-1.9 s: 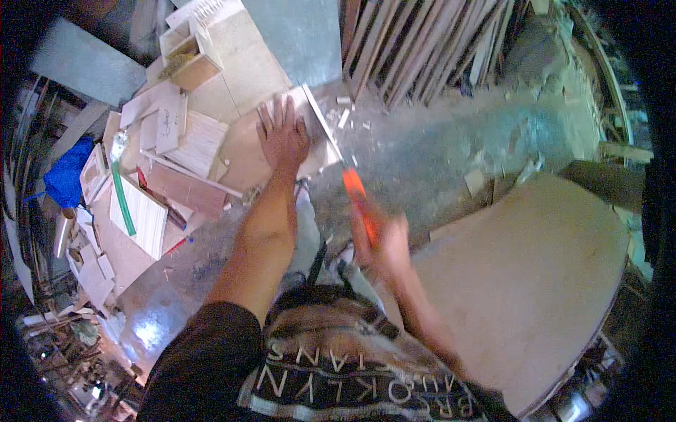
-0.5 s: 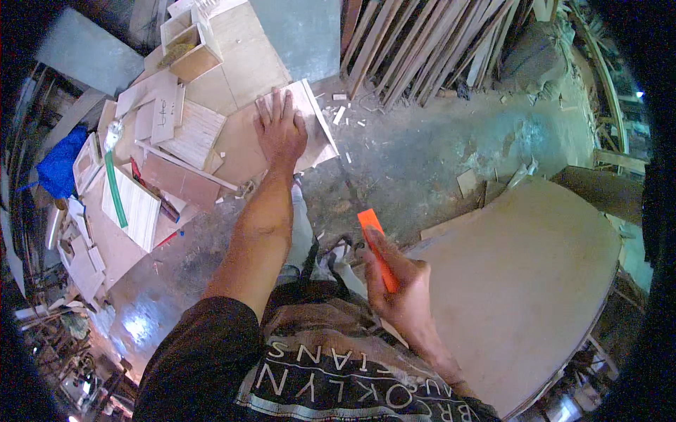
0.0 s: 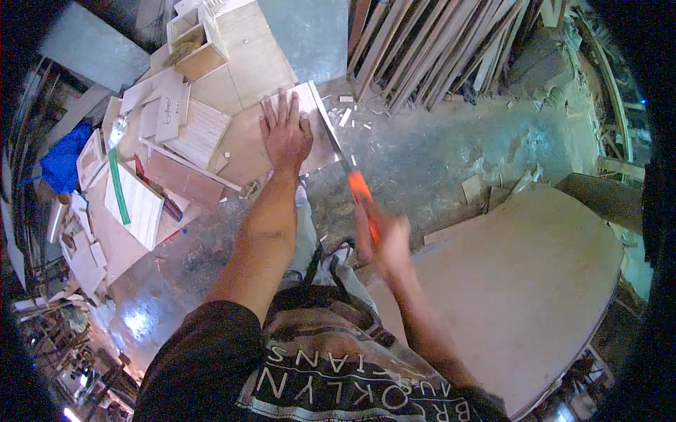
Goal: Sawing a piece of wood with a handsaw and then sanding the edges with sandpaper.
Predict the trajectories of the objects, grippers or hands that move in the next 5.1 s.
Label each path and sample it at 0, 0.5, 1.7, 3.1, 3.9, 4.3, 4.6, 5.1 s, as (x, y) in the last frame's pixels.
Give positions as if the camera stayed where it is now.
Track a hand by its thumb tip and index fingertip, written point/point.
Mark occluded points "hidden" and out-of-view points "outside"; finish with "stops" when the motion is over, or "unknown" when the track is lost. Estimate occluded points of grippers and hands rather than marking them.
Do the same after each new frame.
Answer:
handsaw with orange handle: (353, 174) (355, 156) (354, 187) (420, 214) (339, 132) (340, 141) (384, 178) (436, 173)
left hand: (311, 115)/(302, 93) (314, 116)/(305, 94) (309, 117)/(300, 95) (297, 117)/(290, 102) (311, 121)/(300, 103) (306, 122)/(293, 105) (317, 131)/(295, 114) (312, 171)/(313, 139)
right hand: (363, 211)/(364, 190) (358, 200)/(357, 183) (359, 217)/(359, 201) (424, 259)/(440, 232) (363, 154)/(362, 137) (349, 152)/(349, 139) (399, 179)/(398, 173) (454, 192)/(452, 182)

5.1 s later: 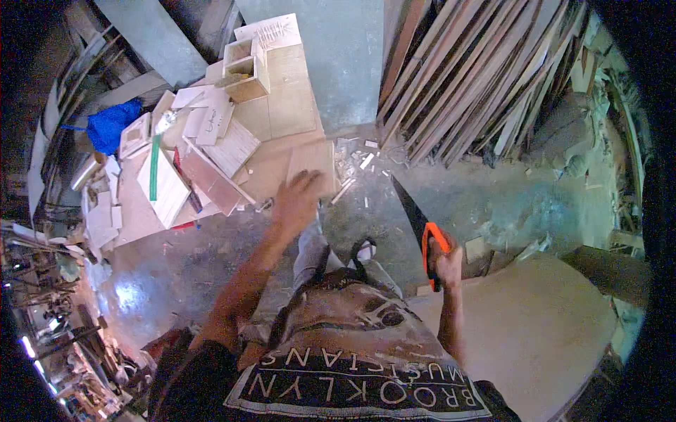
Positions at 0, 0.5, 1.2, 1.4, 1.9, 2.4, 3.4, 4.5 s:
handsaw with orange handle: (420, 222) (429, 249) (357, 171) (337, 161) (324, 153) (324, 145) (325, 155) (315, 146)
rectangular light wooden board: (312, 169) (310, 166) (318, 169) (320, 169) (320, 179) (324, 179) (320, 180) (317, 178)
left hand: (312, 200)/(319, 173) (307, 143)/(311, 137) (328, 194)/(325, 155) (331, 170)/(324, 144) (329, 161)/(339, 141) (336, 158)/(342, 152) (332, 163)/(335, 160) (337, 164)/(342, 159)
right hand: (433, 241)/(435, 232) (437, 264)/(440, 255) (371, 200)/(381, 185) (347, 179)/(358, 174) (331, 164)/(338, 158) (322, 167)/(332, 157) (317, 160)/(324, 163) (317, 147)/(325, 164)

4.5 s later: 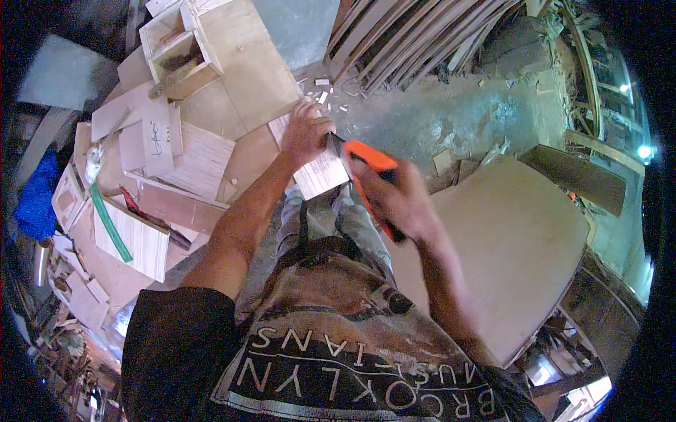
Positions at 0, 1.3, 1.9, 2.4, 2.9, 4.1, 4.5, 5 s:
handsaw with orange handle: (348, 153) (353, 159) (346, 167) (435, 196) (440, 161) (267, 131) stops
rectangular light wooden board: (312, 158) (312, 158) (306, 160) (307, 139) (304, 163) (182, 273) (238, 199) (196, 206)
left hand: (330, 136)/(337, 131) (332, 141)/(332, 139) (326, 134)/(332, 134) (328, 144)/(286, 136) (282, 198)/(299, 160) (180, 309)/(176, 279) (242, 246)/(219, 235) (189, 267)/(191, 252)
right hand: (359, 161)/(360, 169) (354, 166)/(359, 171) (358, 176)/(360, 177) (430, 208)/(430, 202) (435, 187)/(438, 167) (266, 218)/(251, 189) (248, 224)/(245, 196) (204, 229)/(205, 200)

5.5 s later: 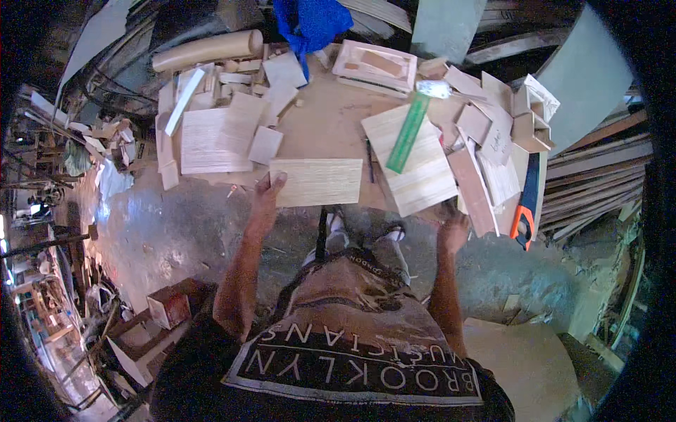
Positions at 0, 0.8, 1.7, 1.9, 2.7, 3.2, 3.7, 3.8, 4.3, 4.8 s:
rectangular light wooden board: (316, 181) (315, 162) (315, 162) (315, 162) (315, 162) (315, 162) (322, 167) (326, 167) (306, 178) (325, 197)
dark sandpaper piece: hidden (403, 200) (276, 162) (278, 167) (294, 180) (303, 184) (355, 191) (353, 194) (313, 233) (356, 216)
small square wooden block: (265, 146) (272, 137) (273, 166) (273, 172) (287, 177) (298, 181) (356, 191) (355, 194) (318, 234) (360, 219)
left hand: (285, 177)/(286, 171) (279, 147)/(268, 133) (273, 171)/(282, 153) (266, 178)/(270, 160) (279, 176)/(292, 168) (284, 171)/(307, 174) (319, 168)/(289, 148) (323, 164)/(292, 142) (305, 188)/(326, 156) (333, 199)/(354, 194)
right hand: (447, 220)/(455, 211) (394, 206)/(403, 201) (265, 166)/(270, 148) (274, 173)/(285, 167) (288, 200)/(303, 179) (293, 201)/(309, 179) (347, 201)/(358, 192) (343, 202)/(355, 196) (315, 244)/(319, 235) (347, 218)/(360, 216)

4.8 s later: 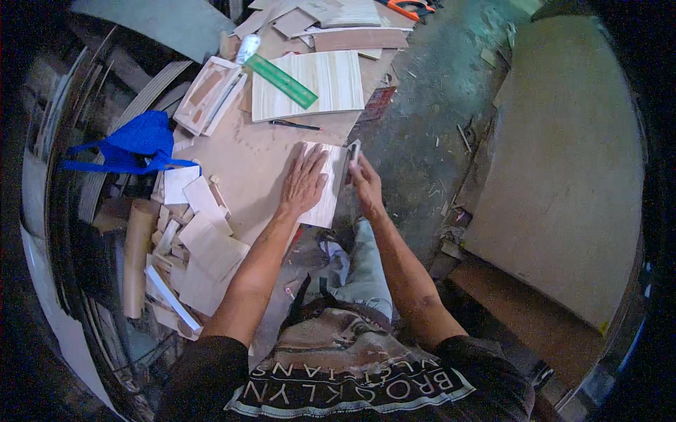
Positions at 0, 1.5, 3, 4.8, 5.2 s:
dark sandpaper piece: (351, 160) (334, 221) (352, 173) (333, 224) (353, 167)
small square wooden block: (355, 156) (337, 221) (356, 168) (336, 224) (357, 164)
right hand: (349, 169)/(352, 157) (334, 220)/(343, 203) (360, 152)/(357, 165) (333, 229)/(342, 213) (345, 175)/(352, 163)

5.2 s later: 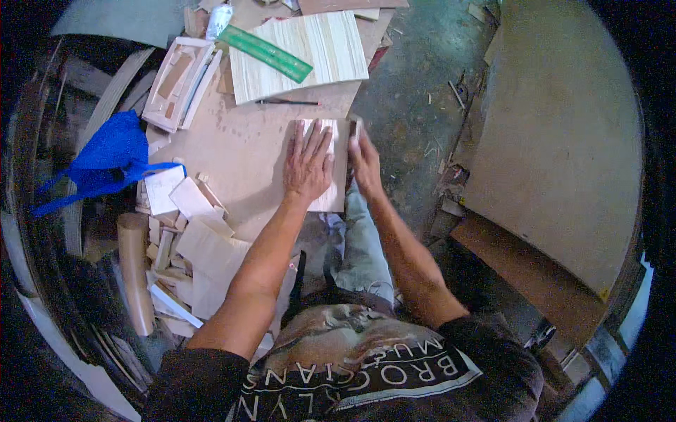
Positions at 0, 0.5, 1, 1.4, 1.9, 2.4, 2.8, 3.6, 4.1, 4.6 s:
rectangular light wooden board: (320, 166) (314, 167) (316, 167) (296, 167) (303, 165) (296, 176) (313, 184) (297, 160) (296, 161) (328, 147)
dark sandpaper piece: (353, 141) (345, 152) (384, 194) (342, 192) (356, 129) (334, 217) (336, 203) (290, 177) (298, 138) (304, 167)
small square wooden block: (357, 137) (348, 150) (387, 192) (345, 191) (361, 125) (337, 215) (340, 202) (293, 169) (299, 130) (307, 159)
left hand: (326, 157)/(325, 131) (323, 157)/(322, 131) (338, 168)/(315, 131) (326, 166)/(317, 139) (335, 167)/(329, 140) (314, 163)/(303, 137) (321, 174)/(313, 145) (303, 199)/(251, 184) (304, 196)/(246, 188) (312, 201)/(283, 169)
right hand: (347, 152)/(350, 136) (345, 150)/(347, 135) (382, 202)/(385, 185) (341, 200)/(347, 181) (356, 135)/(359, 120) (335, 227)/(335, 208) (332, 207)/(339, 188) (292, 186)/(280, 168) (304, 161)/(300, 147) (315, 181)/(302, 154)

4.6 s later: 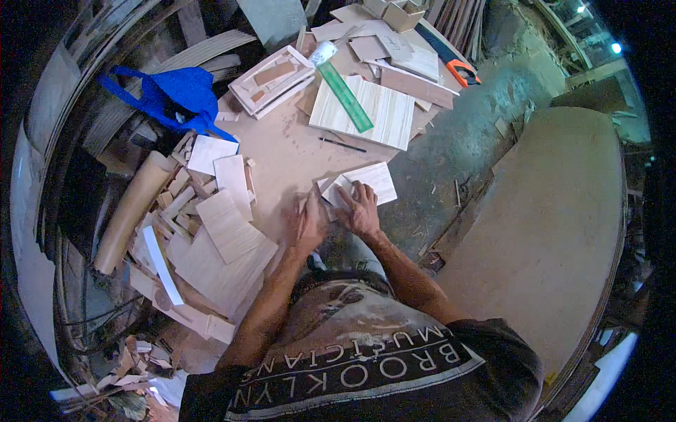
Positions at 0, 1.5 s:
rectangular light wooden board: (359, 190) (320, 207)
small square wooden block: (338, 192) (282, 169)
green plastic ruler: (345, 97) (377, 66)
left hand: (326, 226)/(319, 190) (332, 175)/(328, 161)
right hand: (338, 211)/(339, 185) (398, 78)/(392, 74)

